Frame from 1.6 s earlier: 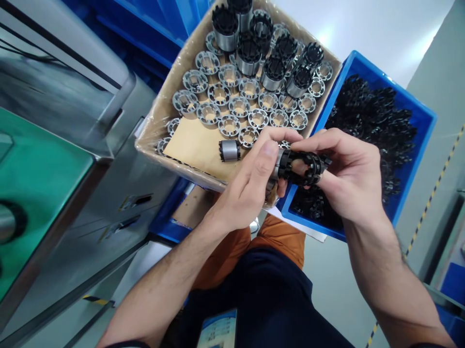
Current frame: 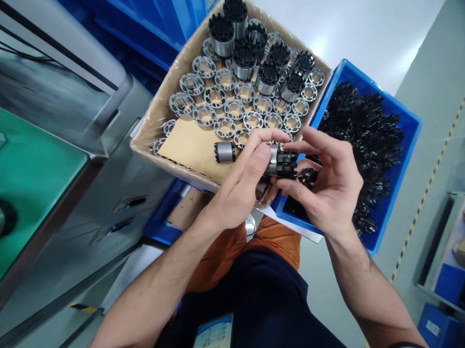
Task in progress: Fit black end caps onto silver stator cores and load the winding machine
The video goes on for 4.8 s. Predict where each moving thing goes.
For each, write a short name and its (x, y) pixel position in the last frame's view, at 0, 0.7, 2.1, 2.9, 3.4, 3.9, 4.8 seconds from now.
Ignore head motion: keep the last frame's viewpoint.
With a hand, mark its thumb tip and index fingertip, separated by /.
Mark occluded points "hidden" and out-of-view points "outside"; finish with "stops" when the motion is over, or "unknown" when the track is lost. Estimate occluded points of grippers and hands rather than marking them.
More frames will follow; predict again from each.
silver stator core: (272, 159) (279, 167) (198, 140) stops
silver stator core: (262, 187) hidden (275, 160) (283, 169) (285, 172) (285, 172) (282, 158)
bunch of black end caps: (299, 171) (307, 180) (311, 175) (311, 179) (310, 181) (314, 181) (299, 160)
left hand: (270, 144)/(287, 143) (276, 154)/(299, 149) (275, 134)/(291, 156) (282, 149)/(307, 152) (288, 157)/(314, 150) (294, 162)/(307, 163) (282, 138)/(298, 148)
right hand: (270, 184)/(289, 144) (270, 189)/(290, 155) (278, 185)/(297, 147) (280, 191)/(290, 156) (279, 194)/(293, 156) (295, 188)/(302, 152) (286, 182)/(302, 142)

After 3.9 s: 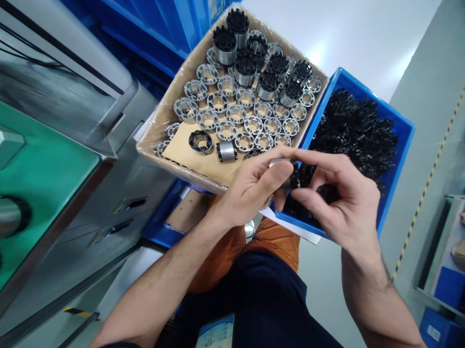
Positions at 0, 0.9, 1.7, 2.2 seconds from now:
silver stator core: (283, 174) (281, 161) (278, 166) (258, 180)
bunch of black end caps: (311, 182) (297, 163) hidden hidden
left hand: (292, 164)/(305, 166) (281, 142)/(296, 151) (310, 174)/(309, 149) (221, 261)/(226, 238)
right hand: (293, 189)/(299, 155) (285, 183)/(300, 146) (280, 186)/(293, 152) (249, 190)/(252, 167)

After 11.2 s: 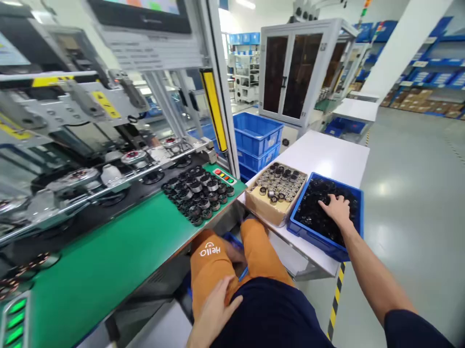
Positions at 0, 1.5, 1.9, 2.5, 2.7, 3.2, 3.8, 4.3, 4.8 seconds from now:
silver stator core: hidden hidden (297, 184) (289, 189) (288, 189) (289, 191) (290, 191) (289, 192) (290, 188)
right hand: (320, 202)/(328, 197) (314, 207)/(316, 203) (315, 200)/(319, 198) (291, 192)/(295, 187) (288, 194)/(292, 185) (289, 196)/(290, 187) (289, 196)/(290, 188) (289, 197)/(295, 191) (291, 194)/(296, 184)

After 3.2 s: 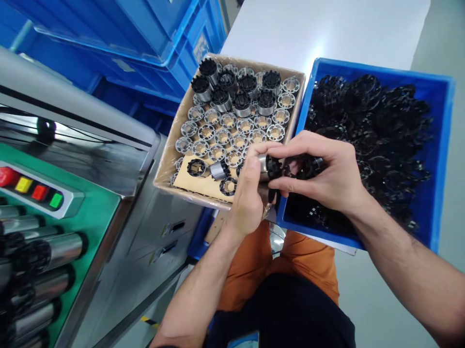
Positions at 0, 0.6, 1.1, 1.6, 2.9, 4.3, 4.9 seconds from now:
silver stator core: (263, 167) (264, 171) (262, 177) (264, 160) (247, 177) hidden hidden
silver stator core: hidden hidden hidden (261, 187) hidden (269, 167) (267, 169)
bunch of black end caps: (294, 167) (294, 168) (309, 172) (306, 165) (328, 133) (301, 167) (299, 166)
left hand: (255, 149)/(279, 153) (261, 148)/(282, 146) (297, 165)/(284, 177) (255, 138)/(273, 143) (263, 182)/(253, 161) (263, 152)/(285, 140) (260, 144)/(292, 144)
right hand: (266, 187)/(263, 158) (264, 190)/(265, 155) (265, 205)/(281, 174) (270, 196)/(283, 150) (293, 155)/(305, 115) (280, 159)/(272, 161) (280, 162)/(276, 160)

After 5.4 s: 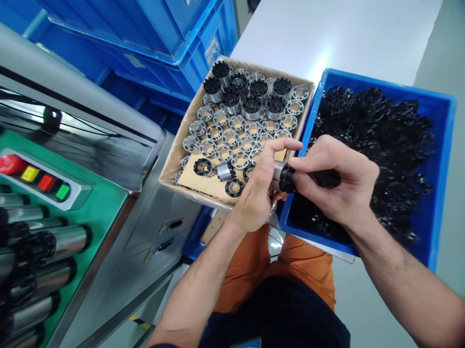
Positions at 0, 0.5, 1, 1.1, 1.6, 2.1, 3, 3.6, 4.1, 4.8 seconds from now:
silver stator core: (280, 176) (256, 169) (268, 159) (272, 160) (277, 163) (218, 188) stops
bunch of black end caps: (312, 178) (301, 168) (289, 159) (285, 160) hidden hidden hidden hidden hidden hidden
silver stator core: hidden hidden hidden hidden hidden hidden (276, 107) (284, 168) (283, 161) (280, 160)
silver stator core: hidden hidden hidden hidden hidden hidden (272, 141) (275, 163) (277, 184) (276, 185)
bunch of black end caps: hidden hidden hidden hidden hidden hidden (359, 120) (327, 138) (338, 142) (322, 147)
left hand: (276, 154)/(300, 150) (231, 134)/(261, 148) (250, 132)/(279, 148) (262, 136)/(283, 146) (298, 172)/(301, 145) (209, 195)/(211, 176) (278, 134)/(271, 123) (323, 174)/(293, 155) (279, 145)/(284, 145) (275, 146)/(290, 145)

